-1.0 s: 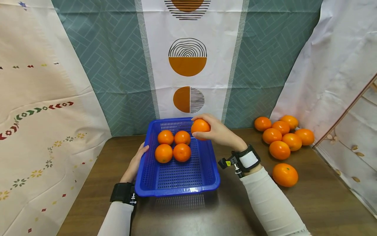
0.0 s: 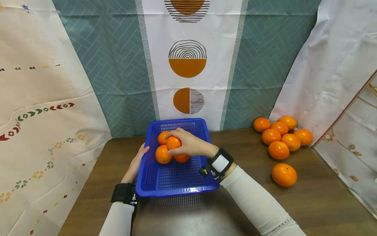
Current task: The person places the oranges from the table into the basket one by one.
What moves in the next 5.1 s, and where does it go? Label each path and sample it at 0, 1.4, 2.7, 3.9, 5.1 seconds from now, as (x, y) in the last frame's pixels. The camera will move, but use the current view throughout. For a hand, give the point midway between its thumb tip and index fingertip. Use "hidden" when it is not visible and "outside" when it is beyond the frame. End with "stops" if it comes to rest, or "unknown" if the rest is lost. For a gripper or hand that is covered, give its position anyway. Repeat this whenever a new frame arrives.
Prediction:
orange: (174, 144) (164, 163) (163, 172) (162, 169) (163, 169)
right hand: (164, 146) (155, 166) (159, 175) (158, 171) (158, 146)

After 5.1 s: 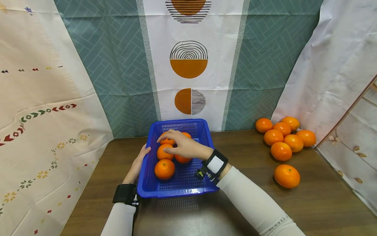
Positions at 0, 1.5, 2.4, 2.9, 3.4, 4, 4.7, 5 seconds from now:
orange: (287, 176) (287, 176) (287, 176) (287, 176) (287, 176) (281, 173) (277, 170) (272, 157)
right hand: (159, 147) (209, 123) (264, 135) (276, 154) (272, 163) (274, 170) (265, 168) (263, 155)

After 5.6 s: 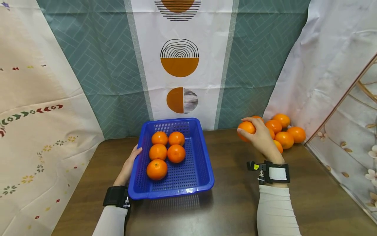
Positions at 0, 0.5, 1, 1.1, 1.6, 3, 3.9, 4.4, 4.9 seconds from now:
orange: (247, 131) (235, 130) (227, 132) (224, 132) (215, 132) (173, 147) (173, 160) (174, 162) (174, 165)
right hand: (239, 125) (227, 126) (218, 127) (215, 128) (205, 130) (163, 148) (166, 165) (168, 168) (169, 170)

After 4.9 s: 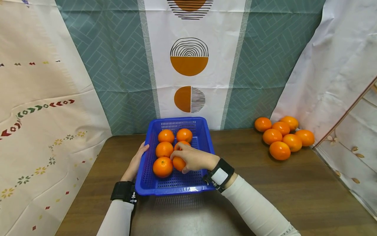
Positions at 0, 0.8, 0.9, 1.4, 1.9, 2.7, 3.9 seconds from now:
orange: (181, 163) (181, 165) (182, 165) (182, 166) (183, 166) (188, 168) (188, 168)
right hand: (175, 167) (176, 169) (176, 169) (177, 169) (176, 168) (175, 167) (187, 136)

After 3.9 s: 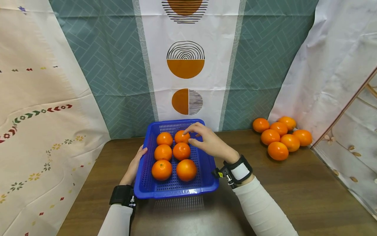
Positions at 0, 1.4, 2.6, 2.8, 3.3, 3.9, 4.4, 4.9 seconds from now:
right hand: (185, 138) (244, 116) (279, 128) (279, 132) (276, 139) (275, 144) stops

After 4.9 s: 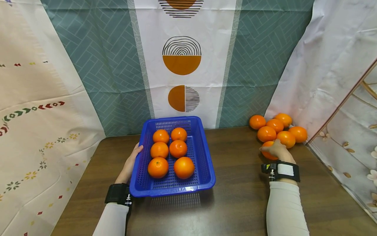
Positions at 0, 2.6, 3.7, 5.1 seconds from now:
orange: (270, 150) hidden (209, 126) (187, 139)

